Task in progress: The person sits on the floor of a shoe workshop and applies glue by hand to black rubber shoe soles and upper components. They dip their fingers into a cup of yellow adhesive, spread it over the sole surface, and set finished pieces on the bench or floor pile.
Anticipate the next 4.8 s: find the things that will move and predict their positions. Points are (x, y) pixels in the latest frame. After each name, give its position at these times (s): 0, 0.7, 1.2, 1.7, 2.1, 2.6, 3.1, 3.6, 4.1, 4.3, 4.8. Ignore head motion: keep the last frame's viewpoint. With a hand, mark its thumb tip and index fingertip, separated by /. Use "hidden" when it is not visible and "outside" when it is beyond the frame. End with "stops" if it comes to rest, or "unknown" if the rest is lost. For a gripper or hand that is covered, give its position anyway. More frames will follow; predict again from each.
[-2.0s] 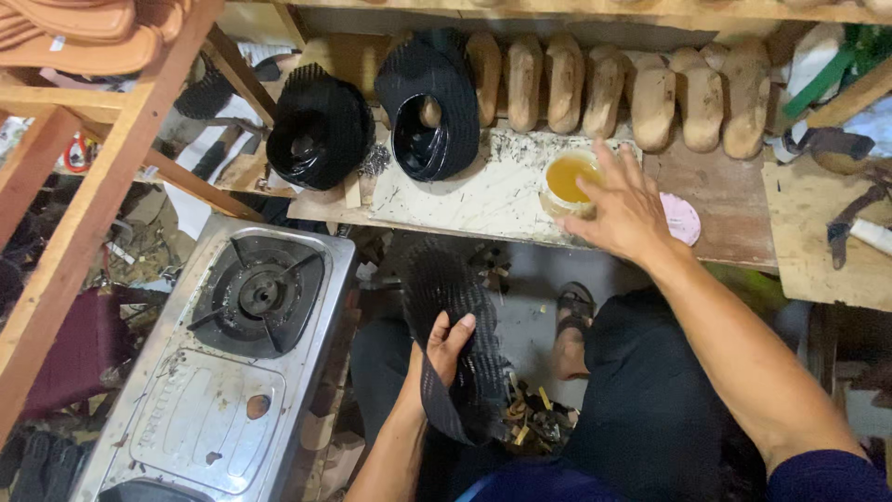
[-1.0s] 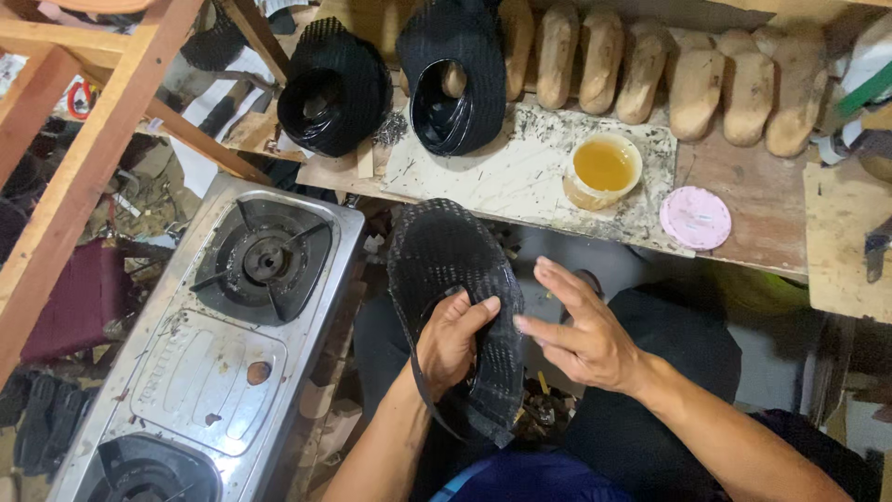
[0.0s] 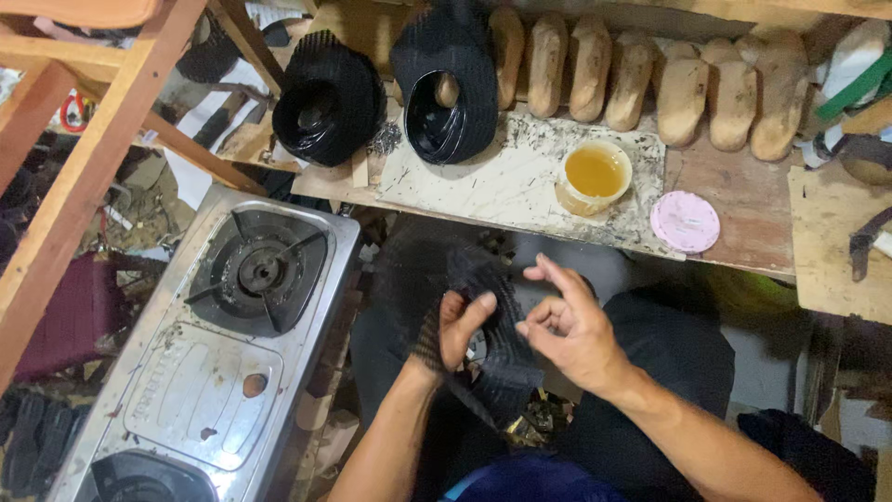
black mesh shoe upper: (457, 321) (405, 299) (431, 298) (428, 299) (415, 298) (420, 312) (439, 307) (444, 317) (444, 297) (473, 316) (444, 299)
left hand: (486, 297)/(489, 301) (460, 307)/(473, 307) (482, 307)/(495, 302) (478, 302)/(492, 298) (471, 303)/(486, 295) (474, 309)/(486, 309) (488, 309)/(500, 304) (492, 304)/(506, 296) (492, 308)/(504, 299) (493, 307)/(503, 297) (504, 332)/(521, 329)
right hand: (522, 330)/(536, 258) (592, 212)/(600, 191) (530, 345)/(500, 316) (542, 344)/(513, 337) (538, 340)/(516, 334) (579, 205)/(595, 173) (554, 282)/(547, 261) (537, 349)/(516, 321) (550, 374)/(521, 377) (547, 373)/(519, 380) (559, 332)/(529, 335)

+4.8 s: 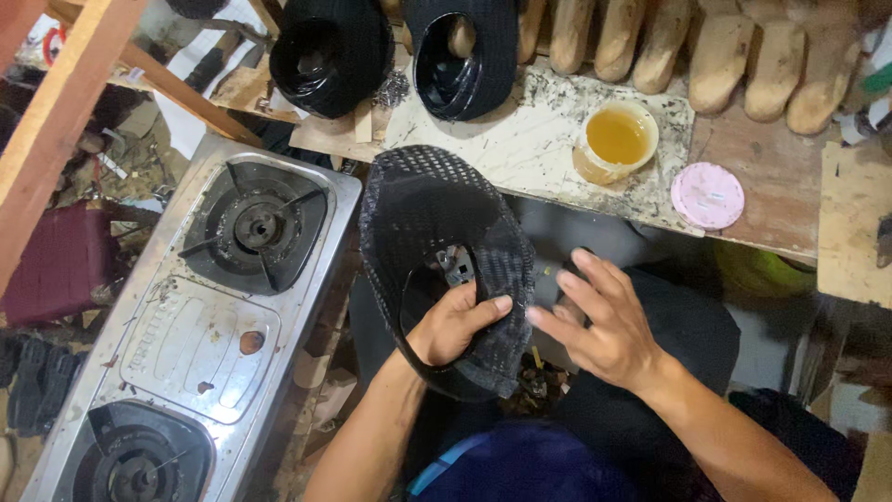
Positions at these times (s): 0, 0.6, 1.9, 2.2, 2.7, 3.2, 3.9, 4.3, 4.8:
black mesh shoe upper: (446, 265) (435, 322) outside outside outside (647, 476) (642, 472) (681, 421) hidden
left hand: (507, 301)/(524, 299) (507, 273)/(524, 286) (489, 259)/(496, 245) (449, 307)/(463, 298) (452, 310)/(461, 302) (452, 315)/(465, 299) (460, 310)/(463, 302) (458, 249)/(457, 230) (455, 147)/(442, 122)
right hand: (563, 304)/(533, 306) (529, 375)/(594, 299) outside outside outside (606, 461)/outside (627, 472)/(626, 475) (700, 441)/(708, 431) (755, 366)/(794, 356)

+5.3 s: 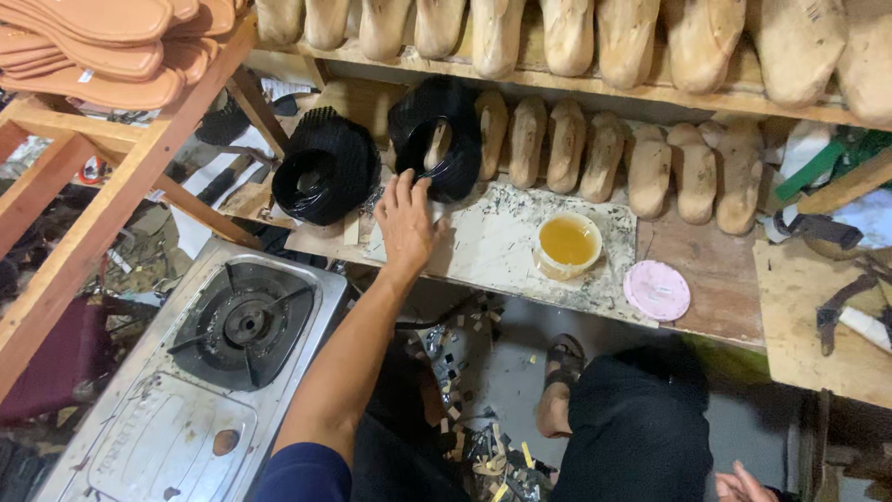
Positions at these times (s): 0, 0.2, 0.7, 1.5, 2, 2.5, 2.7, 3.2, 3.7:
stack of black shoe uppers: (436, 137) (441, 137) (449, 185) (442, 179) stops
black mesh shoe upper: hidden hidden hidden (439, 178) (371, 184) (383, 375) (379, 421) (385, 419) (441, 414)
left hand: (447, 211)/(430, 167) (452, 201)/(436, 156) (433, 250)/(440, 222) (429, 268)/(430, 248) (373, 279)/(370, 263) (419, 376)/(397, 349) (416, 379)/(419, 375) (430, 370)/(438, 368) (470, 357)/(482, 344)
right hand: (689, 439)/(706, 397) (680, 435)/(697, 394) (681, 439)/(690, 408) (643, 442)/(648, 419) (633, 435)/(636, 407) (566, 300)/(579, 273) (553, 281)/(567, 241) (574, 286)/(588, 270) (531, 394)/(493, 366)

